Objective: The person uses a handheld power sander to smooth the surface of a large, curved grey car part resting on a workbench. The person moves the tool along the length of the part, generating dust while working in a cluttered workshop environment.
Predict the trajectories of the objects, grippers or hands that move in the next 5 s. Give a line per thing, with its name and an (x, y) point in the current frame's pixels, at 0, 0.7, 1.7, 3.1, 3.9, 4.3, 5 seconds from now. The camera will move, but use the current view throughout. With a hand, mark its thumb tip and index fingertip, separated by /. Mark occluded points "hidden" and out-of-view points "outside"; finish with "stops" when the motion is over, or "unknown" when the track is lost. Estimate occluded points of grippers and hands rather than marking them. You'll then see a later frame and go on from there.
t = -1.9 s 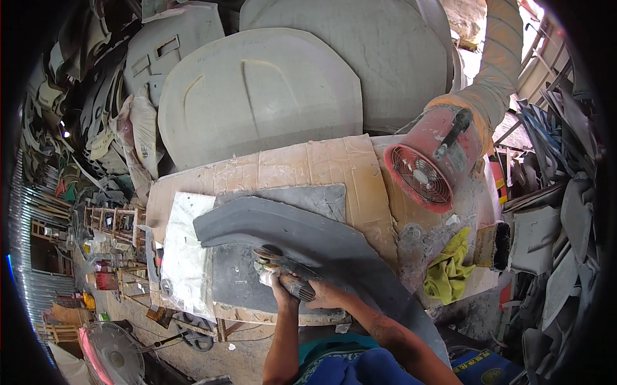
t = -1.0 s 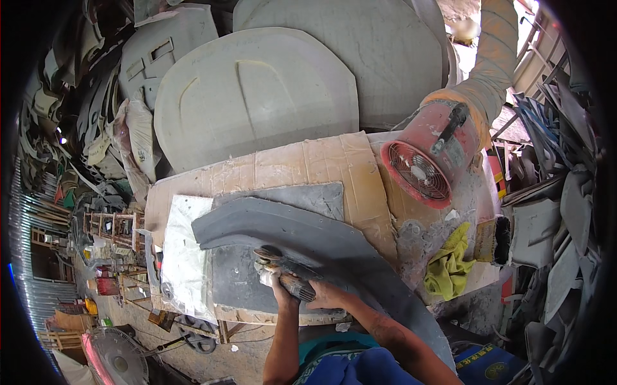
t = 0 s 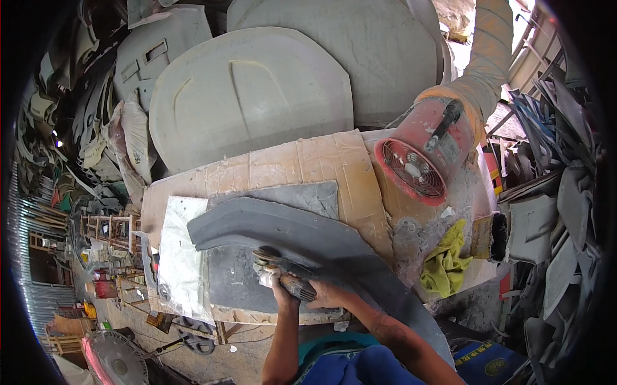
handheld power sander: (283, 274) (287, 275) (292, 275) (302, 280) (303, 280) (300, 278) (284, 271)
left hand: (278, 272)/(283, 269) (280, 273)/(286, 268) (285, 274)/(291, 271) (296, 278)/(302, 276) (297, 278)/(302, 277) (294, 276)/(299, 276) (280, 270)/(284, 268)
right hand: (309, 307)/(310, 286) (310, 306)/(312, 285) (317, 308)/(318, 291) (327, 315)/(329, 295) (329, 314)/(331, 293) (325, 310)/(328, 291) (310, 302)/(314, 283)

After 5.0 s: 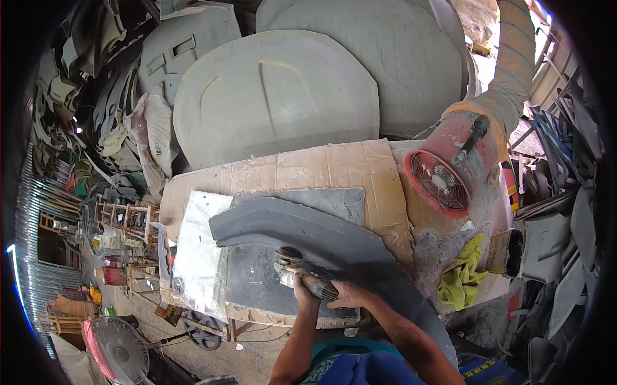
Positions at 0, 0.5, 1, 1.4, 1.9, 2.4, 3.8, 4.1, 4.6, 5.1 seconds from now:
handheld power sander: (305, 274) (306, 274) (321, 282) (327, 286) (329, 288) (334, 291) (338, 307) (337, 299) (349, 313) (340, 297)
left hand: (300, 273)/(304, 272) (300, 273)/(305, 271) (315, 280)/(320, 280) (320, 283)/(326, 281) (323, 285)/(329, 283) (327, 288)/(331, 285) (333, 301)/(338, 302) (332, 294)/(337, 295) (347, 307)/(350, 310) (335, 293)/(340, 292)
right hand: (328, 307)/(333, 288) (330, 308)/(333, 290) (345, 317)/(349, 297) (349, 321)/(352, 302) (351, 324)/(354, 304) (353, 328)/(357, 308) (350, 344)/(357, 324) (347, 337)/(355, 319) (357, 350)/(366, 328) (356, 333)/(359, 312)

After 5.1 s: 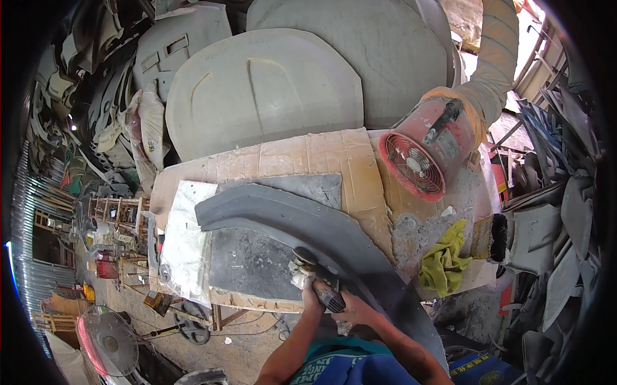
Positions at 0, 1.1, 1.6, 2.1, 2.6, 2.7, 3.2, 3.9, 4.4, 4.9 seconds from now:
handheld power sander: (317, 280) (319, 280) (335, 303) (313, 283) (290, 313) (297, 310) (320, 289) (331, 294) (339, 297) (328, 285)
left hand: (312, 277)/(318, 277) (315, 276)/(319, 276) (333, 295)/(336, 297) (307, 279)/(313, 278) (285, 308)/(292, 307) (294, 305)/(299, 303) (317, 283)/(321, 282) (329, 287)/(332, 288) (338, 288)/(341, 288) (327, 278)/(329, 278)
right hand: (333, 316)/(336, 296) (337, 316)/(337, 294) (345, 337)/(353, 317) (328, 320)/(332, 300) (316, 340)/(311, 313) (320, 343)/(319, 318) (329, 324)/(333, 305) (343, 328)/(344, 311) (353, 331)/(354, 316) (345, 319)/(346, 305)

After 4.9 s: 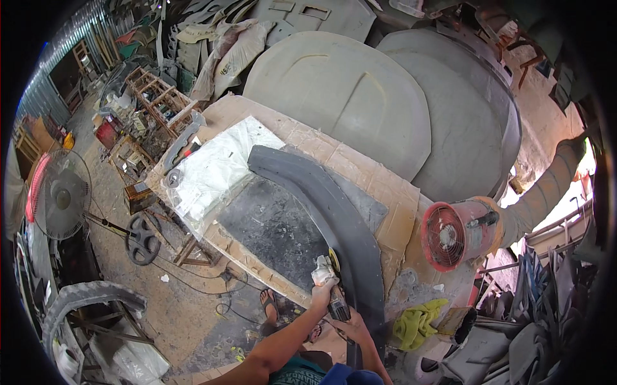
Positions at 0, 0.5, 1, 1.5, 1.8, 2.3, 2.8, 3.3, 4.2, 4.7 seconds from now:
handheld power sander: (334, 287) (309, 281) (325, 293) (323, 300) (323, 303) (320, 290) (316, 273) (307, 256) (276, 240) (211, 275)
left hand: (337, 280)/(336, 282) (313, 275)/(314, 275) (329, 292)/(331, 293) (327, 297)/(331, 302) (329, 300)/(331, 305) (327, 288)/(328, 293) (322, 271)/(324, 275) (312, 252)/(315, 257) (276, 233)/(282, 236) (207, 266)/(218, 268)
right hand: (332, 323)/(336, 312) (312, 321)/(325, 298) (312, 333)/(330, 318) (304, 334)/(325, 324) (302, 335)/(324, 330) (301, 326)/(323, 314) (299, 307)/(320, 298) (292, 290)/(316, 281) (288, 271)/(302, 260) (331, 263)/(336, 259)

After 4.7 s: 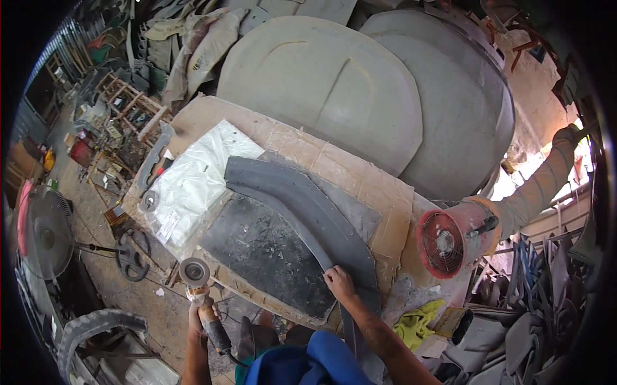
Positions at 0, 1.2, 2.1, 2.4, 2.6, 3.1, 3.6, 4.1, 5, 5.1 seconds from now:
handheld power sander: (204, 306) (233, 288) (303, 269) (303, 267) (301, 260) (294, 253) (288, 247) (287, 246) (297, 262) (300, 266)
curved grey car fender flare: (338, 242) (330, 216) stops
left hand: (198, 298)/(210, 297) (228, 277)/(235, 278) (307, 264)/(307, 263) (306, 259)/(305, 260) (304, 253)/(303, 254) (299, 245)/(300, 247) (292, 239)/(293, 240) (292, 239)/(292, 241) (303, 253)/(304, 255) (306, 257)/(307, 258)
right hand: (324, 276)/(329, 272) (252, 328)/(255, 314) (311, 304)/(313, 297) (311, 300)/(313, 294) (310, 294)/(312, 289) (306, 285)/(308, 281) (299, 278)/(301, 274) (296, 279)/(300, 275) (304, 294)/(306, 290) (307, 299)/(310, 295)

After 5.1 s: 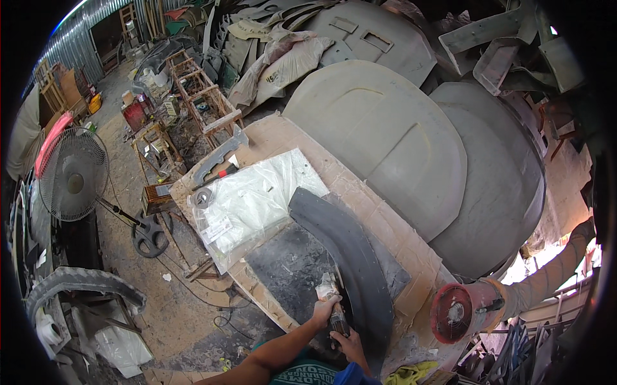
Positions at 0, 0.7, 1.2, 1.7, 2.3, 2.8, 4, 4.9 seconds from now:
handheld power sander: (334, 304) (334, 303) (328, 285) (327, 280) (329, 287) (330, 290) (323, 281) (234, 292)
left hand: (340, 298)/(339, 299) (340, 296)/(339, 298) (334, 279)/(332, 280) (331, 274)/(330, 275) (335, 281)/(333, 281) (336, 284)/(334, 284) (327, 273)/(328, 276) (231, 290)/(240, 291)
right hand: (332, 334)/(335, 331) (334, 333)/(336, 330) (331, 316)/(333, 311) (331, 310)/(333, 305) (331, 317)/(333, 313) (331, 321)/(334, 318) (325, 312)/(329, 307) (319, 276)/(322, 256)

